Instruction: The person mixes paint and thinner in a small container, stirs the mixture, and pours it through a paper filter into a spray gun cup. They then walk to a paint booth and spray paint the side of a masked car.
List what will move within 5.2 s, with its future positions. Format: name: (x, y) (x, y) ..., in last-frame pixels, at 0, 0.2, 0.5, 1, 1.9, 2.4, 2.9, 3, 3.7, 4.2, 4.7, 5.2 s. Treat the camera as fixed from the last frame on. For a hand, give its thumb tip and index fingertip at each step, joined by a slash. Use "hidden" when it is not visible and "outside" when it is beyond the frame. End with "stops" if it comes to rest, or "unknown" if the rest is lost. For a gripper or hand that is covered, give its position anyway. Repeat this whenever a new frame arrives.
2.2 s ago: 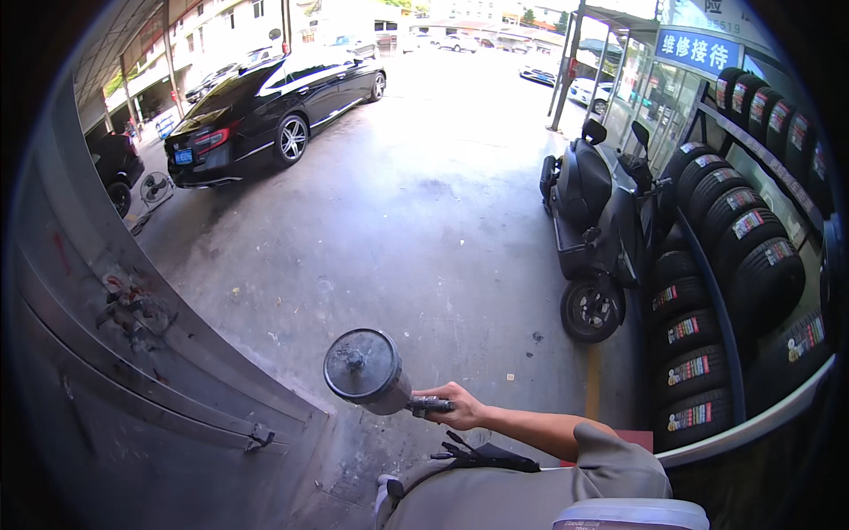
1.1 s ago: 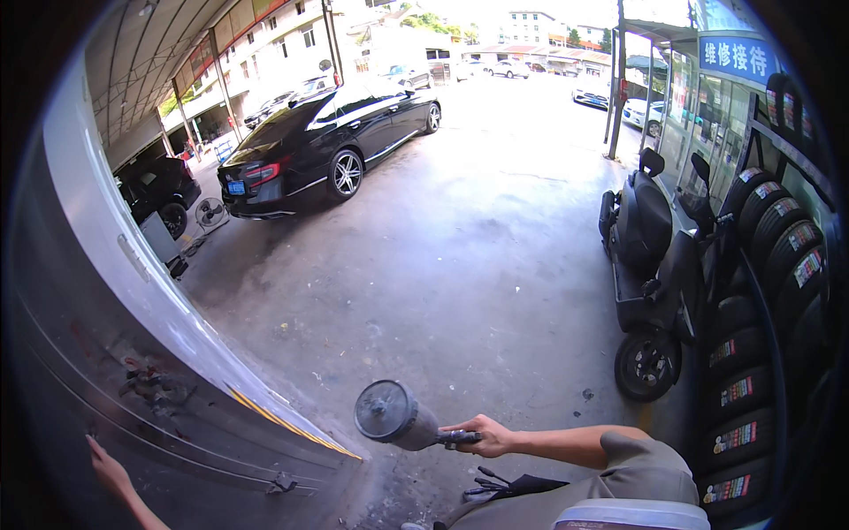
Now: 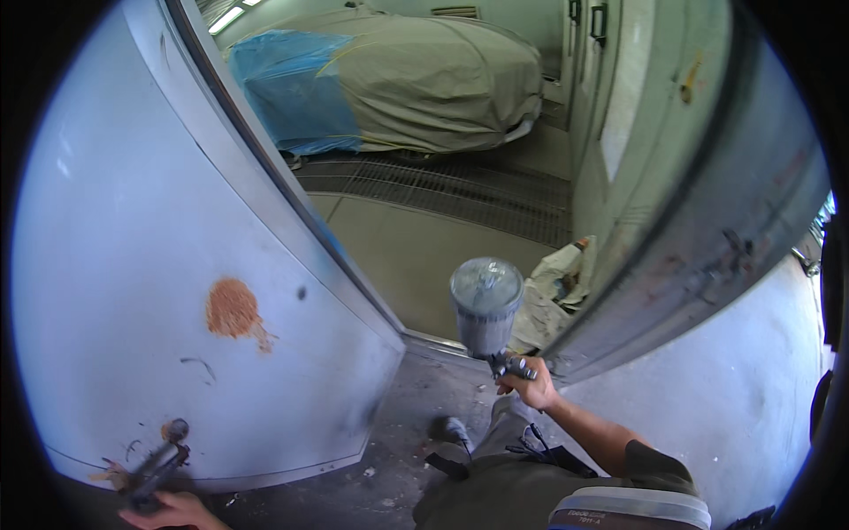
paint spray gun with cup: (491, 325) (443, 258) (386, 203) (349, 172) (256, 189) (225, 194) (240, 215) (243, 218) (220, 208) (159, 180) (119, 170) (109, 182)
paint booth door: (199, 285) (189, 300) (165, 355) (383, 300) hidden hidden hidden hidden hidden hidden hidden hidden
gray air hose with green coupler: hidden hidden hidden hidden (195, 150) (195, 150) (195, 150) (195, 150) (201, 180) (141, 139) (140, 159) (131, 175)
left hand: (146, 490)/(123, 495) (175, 478)/(158, 469) (181, 512)/(171, 511) (347, 313)/(337, 320) (275, 180)/(283, 185) (232, 186)/(235, 186) (245, 205)/(247, 206) (247, 207)/(250, 208) (224, 197)/(228, 199) (163, 176)/(166, 177) (128, 169)/(129, 169) (117, 181)/(117, 180)
right hand: (505, 379)/(502, 379) (461, 314)/(456, 311) (405, 242)/(398, 235) (377, 176)/(368, 174) (279, 170)/(274, 166) (247, 172)/(245, 178) (266, 218)/(270, 218) (269, 227)/(273, 227) (249, 185)/(252, 185) (166, 150)/(167, 150) (144, 177)/(144, 176) (128, 186)/(129, 187)

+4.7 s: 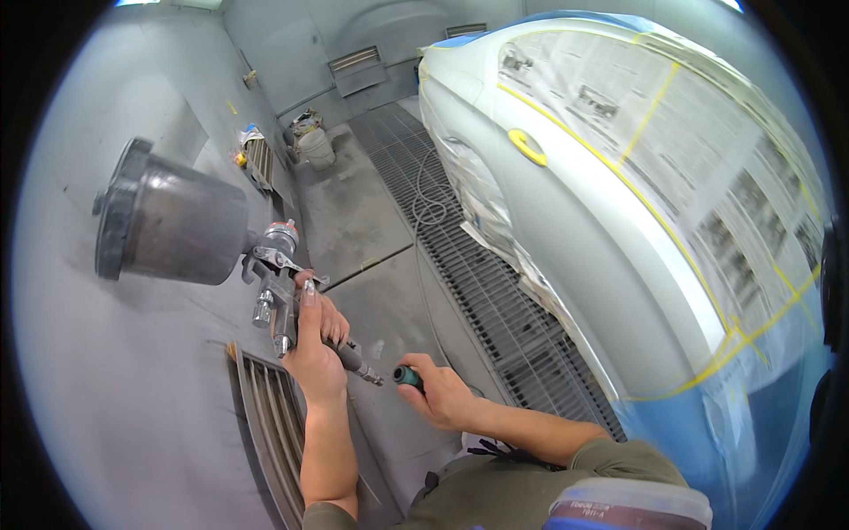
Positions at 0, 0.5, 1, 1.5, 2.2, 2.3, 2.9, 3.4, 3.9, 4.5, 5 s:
paint spray gun with cup: (232, 245) (236, 122) (262, 68) (337, 82) (353, 90) (354, 90) (362, 88) (349, 89) (349, 88) stops
gray air hose with green coupler: (431, 311) (340, 159) (323, 111) (343, 74) (291, 69) (290, 68) (295, 61) (317, 51) (345, 71) (343, 66) (338, 60)
left hand: (306, 294)/(313, 273) (272, 138)/(273, 131) (280, 86)/(282, 81) (339, 97)/(340, 95) (342, 99)/(343, 107) (342, 98)/(343, 106) (350, 123)/(347, 132) (346, 101)/(344, 103) stops
right hand: (400, 389)/(402, 365) (308, 198)/(313, 193) (290, 119)/(286, 128) (334, 107)/(342, 92) (346, 103)/(350, 101) (347, 103)/(351, 102) (353, 100)/(362, 97) (344, 110)/(355, 99) stops

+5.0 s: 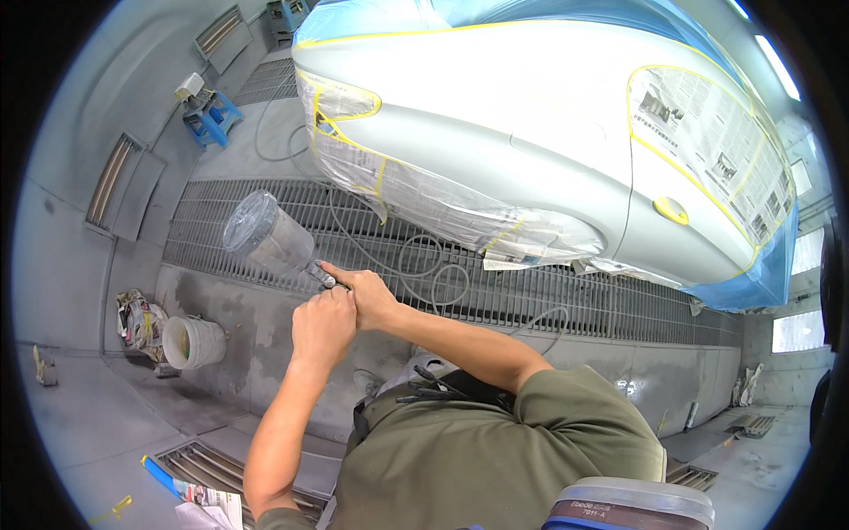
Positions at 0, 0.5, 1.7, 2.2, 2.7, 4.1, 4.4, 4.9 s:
paint spray gun with cup: (283, 245) (306, 221) hidden (656, 325) (581, 275) (616, 285) (620, 274) (451, 212)
gray air hose with green coupler: (438, 285) (434, 352) (283, 348) (338, 377) (380, 352) (465, 314) (460, 293) (338, 291)
left hand: (348, 298)/(339, 307) (396, 354)/(384, 356) (182, 287)/(197, 294) (237, 345)/(236, 331) (281, 318)/(264, 325) (354, 299)/(336, 301) (346, 290)/(327, 295) (271, 291)/(256, 298)
right hand: (339, 312)/(322, 263) (346, 272)/(335, 246) unknown

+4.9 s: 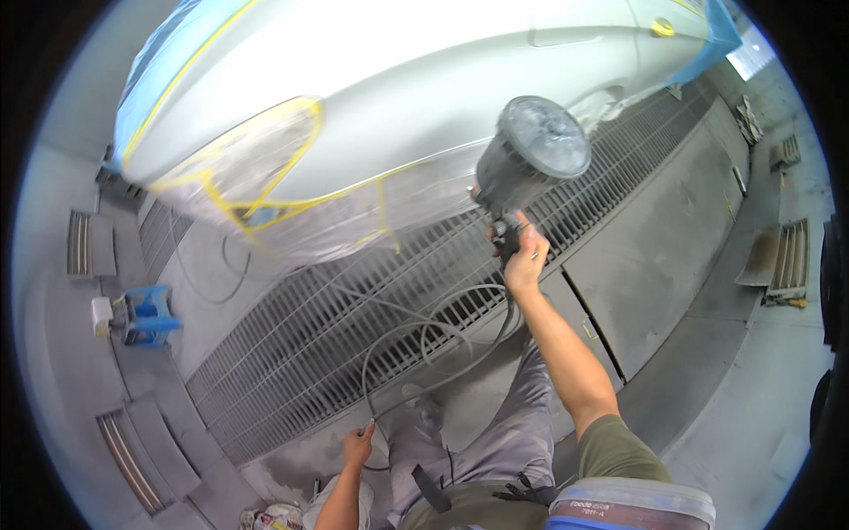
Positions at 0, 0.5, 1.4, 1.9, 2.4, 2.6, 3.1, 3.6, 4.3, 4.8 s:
paint spray gun with cup: (517, 179) (357, 192) (689, 97) (628, 98) (336, 171) (384, 120) (655, 81) (691, 67) (218, 145) (592, 7)
gray air hose with green coupler: (458, 371) (438, 384) (629, 252) (554, 309) (457, 383) (479, 371) (613, 274) (624, 236) (437, 386) (579, 295)
left hand: (372, 423)/(364, 440) (383, 442)/(372, 454) (506, 340)/(484, 357) (430, 386)/(416, 401) (391, 448)/(379, 460) (403, 436)/(391, 446) (484, 362)/(462, 377) (482, 339)/(464, 357) (364, 423)/(352, 432) (416, 367)/(398, 378)
right hand: (529, 224)/(506, 211) (404, 228)/(382, 229) (700, 119)/(681, 114) (646, 129)/(621, 124) (398, 212)/(369, 212) (456, 160)/(416, 163) (680, 109)/(650, 105) (695, 92)/(681, 89) (266, 198)/(270, 174) (621, 41)/(595, 47)

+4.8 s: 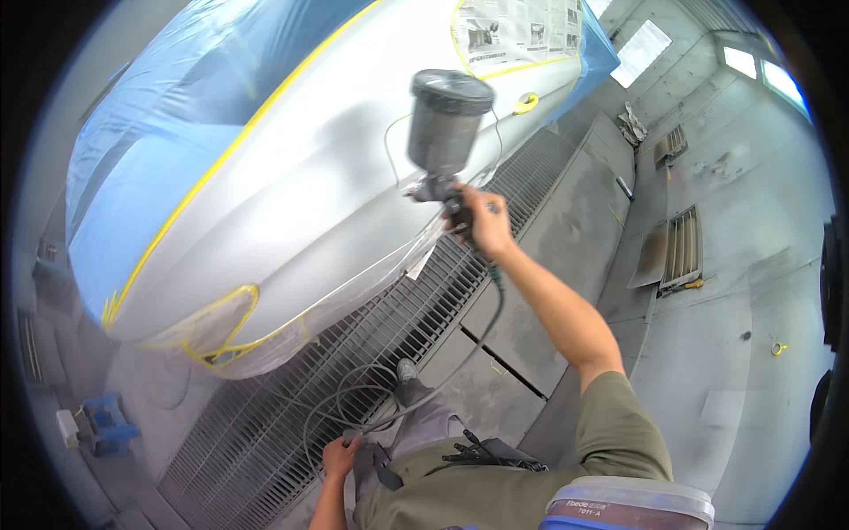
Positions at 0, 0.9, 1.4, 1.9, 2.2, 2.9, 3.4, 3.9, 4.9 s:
paint spray gun with cup: (444, 152) (483, 132) (121, 328) (178, 261) (400, 148) (542, 72) (199, 145) (93, 224) (462, 25)
gray air hose with green coupler: (458, 371) (405, 398) (273, 479) (303, 467) (378, 421) (464, 317) (381, 443) (333, 412) (460, 353)
left hand: (359, 439)/(348, 450) (304, 429)/(296, 444) (261, 460)/(258, 467) (273, 459)/(269, 465) (296, 440)/(289, 448) (343, 402)/(334, 420) (303, 436)/(297, 446) (295, 438)/(294, 446) (316, 403)/(312, 414)
right hand: (465, 186)/(447, 187) (490, 162)/(482, 184) (140, 382)/(158, 371) (189, 301)/(207, 295) (419, 180)/(409, 190) (544, 95)/(542, 115) (206, 155)/(243, 188) (96, 220)/(128, 244) (478, 35)/(476, 63)

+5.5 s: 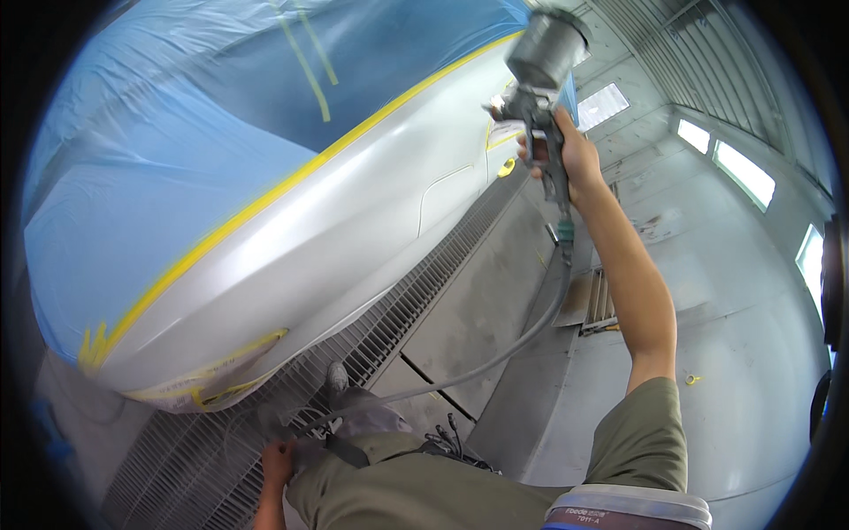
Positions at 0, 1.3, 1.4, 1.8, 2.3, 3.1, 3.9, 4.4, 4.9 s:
paint spray gun with cup: (537, 93) (593, 121) (592, 108) (566, 17) (591, 127) (514, 71) (111, 429) (76, 401) (332, 479)
gray air hose with green coupler: (484, 367) (498, 323) (507, 315) (526, 255) (520, 314) (494, 368) (252, 529) (231, 528) (230, 527)
left hand: (293, 442)/(288, 450) (311, 430)/(306, 442) (315, 429)/(310, 442) (327, 428)/(329, 434) (328, 435)/(323, 443) (314, 449)/(308, 463) (201, 523)/outside (199, 513)/(201, 524) (176, 519)/outside
right hand: (558, 107)/(529, 124) (594, 122)/(576, 129) (593, 107)/(577, 117) (576, 13)/(551, 19) (590, 127)/(578, 136) (549, 84)/(521, 91) (157, 492)/(150, 445) (116, 463)/(117, 427) (293, 507)/(299, 476)

